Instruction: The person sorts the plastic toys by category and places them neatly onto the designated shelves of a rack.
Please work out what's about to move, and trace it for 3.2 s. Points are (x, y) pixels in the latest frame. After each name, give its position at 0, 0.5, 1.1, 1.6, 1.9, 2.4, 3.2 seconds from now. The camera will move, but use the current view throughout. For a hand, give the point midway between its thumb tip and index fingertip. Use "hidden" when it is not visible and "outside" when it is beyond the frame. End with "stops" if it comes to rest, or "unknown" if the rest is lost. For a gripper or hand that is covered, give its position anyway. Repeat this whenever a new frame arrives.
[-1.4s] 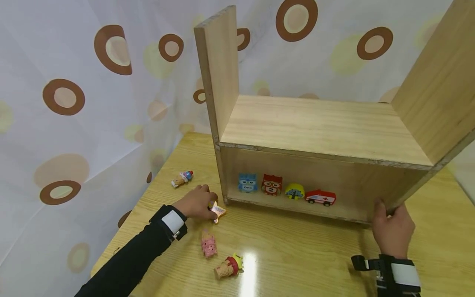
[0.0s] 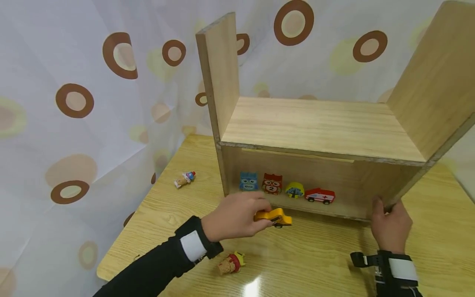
orange toy truck: (275, 218) (338, 202) (363, 188) (356, 191) (360, 195) (358, 201) (359, 204)
left hand: (276, 217) (333, 200) (354, 186) (349, 187) (351, 191) (351, 196) unknown

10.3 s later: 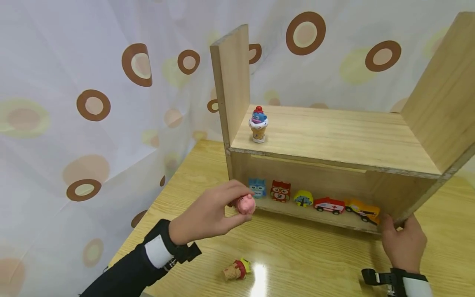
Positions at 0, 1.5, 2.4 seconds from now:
pink toy ice cream cone: (246, 205) (299, 124) hidden
left hand: (258, 205) (305, 128) unknown

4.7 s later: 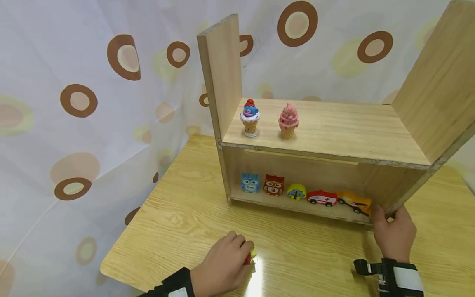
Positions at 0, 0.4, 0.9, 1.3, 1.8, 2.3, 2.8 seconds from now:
red and yellow toy ice cream cone: (249, 257) (274, 215) (319, 157) (337, 126) (341, 125) (341, 126) hidden
left hand: (255, 251) (284, 208) (328, 153) (344, 122) stops

